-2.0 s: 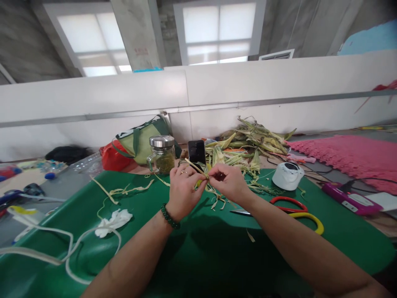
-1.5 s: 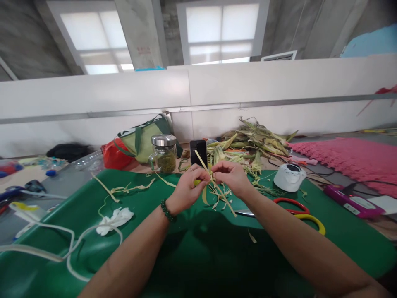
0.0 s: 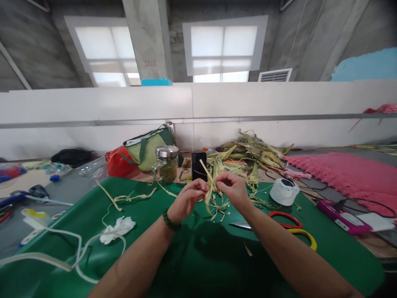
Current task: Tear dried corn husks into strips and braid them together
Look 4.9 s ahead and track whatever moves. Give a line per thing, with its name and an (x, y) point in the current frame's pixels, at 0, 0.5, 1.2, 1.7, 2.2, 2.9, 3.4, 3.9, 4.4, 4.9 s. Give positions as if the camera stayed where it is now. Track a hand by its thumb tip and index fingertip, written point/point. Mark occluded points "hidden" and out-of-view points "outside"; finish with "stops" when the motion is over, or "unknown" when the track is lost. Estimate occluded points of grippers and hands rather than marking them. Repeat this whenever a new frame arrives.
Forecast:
corn husk strip braid: (212, 185) (210, 186) (202, 185) (207, 189) (205, 190) (204, 187) (207, 191) (204, 190) stops
left hand: (205, 186)/(204, 191) (209, 191)/(213, 183) (203, 180)/(204, 185) (211, 189)/(209, 191) (208, 184)/(209, 190) (205, 179)/(208, 189) (211, 190)/(209, 192) (209, 184)/(207, 190) (208, 186)/(208, 189) (208, 188)/(205, 189)
right hand: (217, 183)/(216, 183) (213, 186)/(213, 185) (208, 194)/(206, 195) (212, 191)/(207, 189) (213, 195)/(209, 197) (215, 177)/(213, 175) (216, 174)/(217, 185) (209, 197)/(214, 203) (211, 192)/(218, 202) (214, 190)/(221, 199)

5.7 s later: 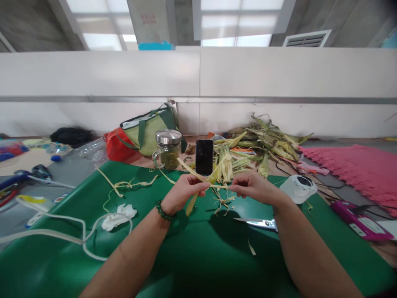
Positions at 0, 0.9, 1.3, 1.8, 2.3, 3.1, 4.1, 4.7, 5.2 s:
corn husk strip braid: (208, 185) (215, 189) (213, 189) (214, 188) (216, 190) (211, 186) (215, 191) (210, 184) (207, 183)
left hand: (213, 183)/(210, 186) (221, 194)/(221, 194) (217, 190)/(216, 188) (218, 189)/(218, 191) (221, 194)/(218, 193) (214, 185)/(213, 184) (222, 191)/(219, 193) (218, 186)/(220, 190) (212, 184)/(216, 178)
right hand: (229, 188)/(236, 195) (215, 183)/(220, 193) (220, 183)/(221, 188) (219, 183)/(219, 188) (221, 181)/(224, 190) (214, 206)/(210, 209) (220, 182)/(224, 172) (210, 196)/(209, 198) (209, 204)/(207, 207)

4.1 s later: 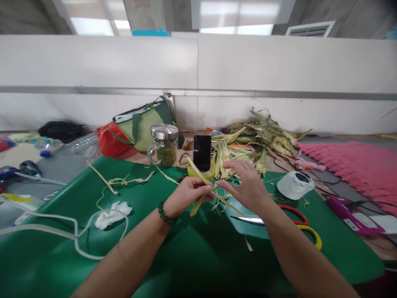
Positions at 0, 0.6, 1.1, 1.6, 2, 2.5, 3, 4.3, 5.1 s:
corn husk strip braid: (212, 188) (207, 181) (204, 180) (208, 179) (205, 181) (201, 180) (200, 177) (208, 180) (208, 181)
left hand: (219, 188)/(216, 190) (215, 183)/(217, 187) (209, 181)/(213, 175) (215, 187)/(215, 177) (208, 180)/(211, 175) (208, 176)/(211, 172) (207, 173)/(208, 170) (209, 178)/(212, 174) (215, 183)/(214, 178)
right hand: (217, 179)/(222, 169) (207, 193)/(205, 195) (206, 202)/(203, 204) (217, 184)/(215, 186) (216, 189)/(213, 194) (214, 193)/(209, 197) (208, 193)/(206, 191) (210, 184)/(211, 186) (212, 182)/(214, 189)

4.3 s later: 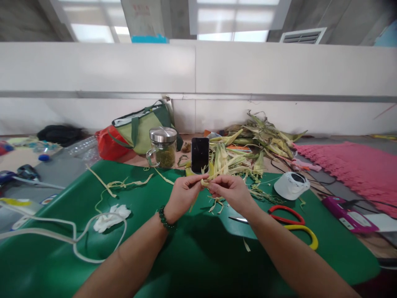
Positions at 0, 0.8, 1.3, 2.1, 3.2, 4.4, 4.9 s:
left hand: (206, 180)/(209, 176) (212, 184)/(212, 180) (213, 188)/(213, 177) (210, 183)/(210, 179) stops
right hand: (207, 185)/(209, 188) (209, 184)/(212, 191) (208, 183)/(209, 189) (206, 188)/(208, 188) (213, 180)/(210, 183) (210, 188)/(213, 192) (203, 194)/(201, 194)

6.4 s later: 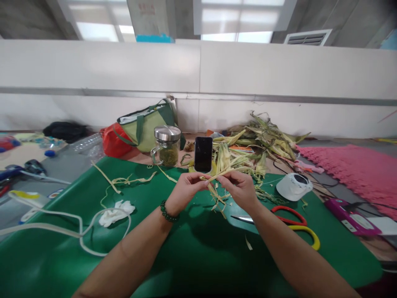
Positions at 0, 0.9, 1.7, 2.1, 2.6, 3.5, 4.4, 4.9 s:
right hand: (219, 177)/(218, 184) (216, 174)/(217, 182) (222, 180)/(216, 176) (219, 193)/(212, 194) (220, 185)/(214, 182) (208, 194)/(214, 202) (208, 196)/(210, 206) (214, 194)/(206, 196)

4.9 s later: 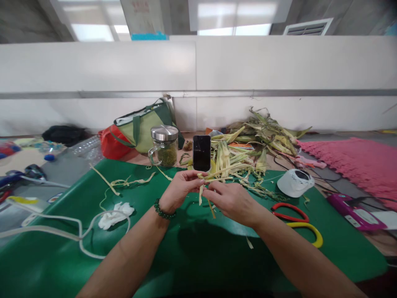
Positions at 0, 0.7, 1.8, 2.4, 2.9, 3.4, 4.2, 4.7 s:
right hand: (212, 194)/(205, 196) (211, 186)/(208, 188) (219, 179)/(215, 180) (212, 185)/(216, 189) (212, 176)/(211, 178) (208, 182)/(213, 192) (208, 182)/(206, 182) (210, 180)/(208, 185)

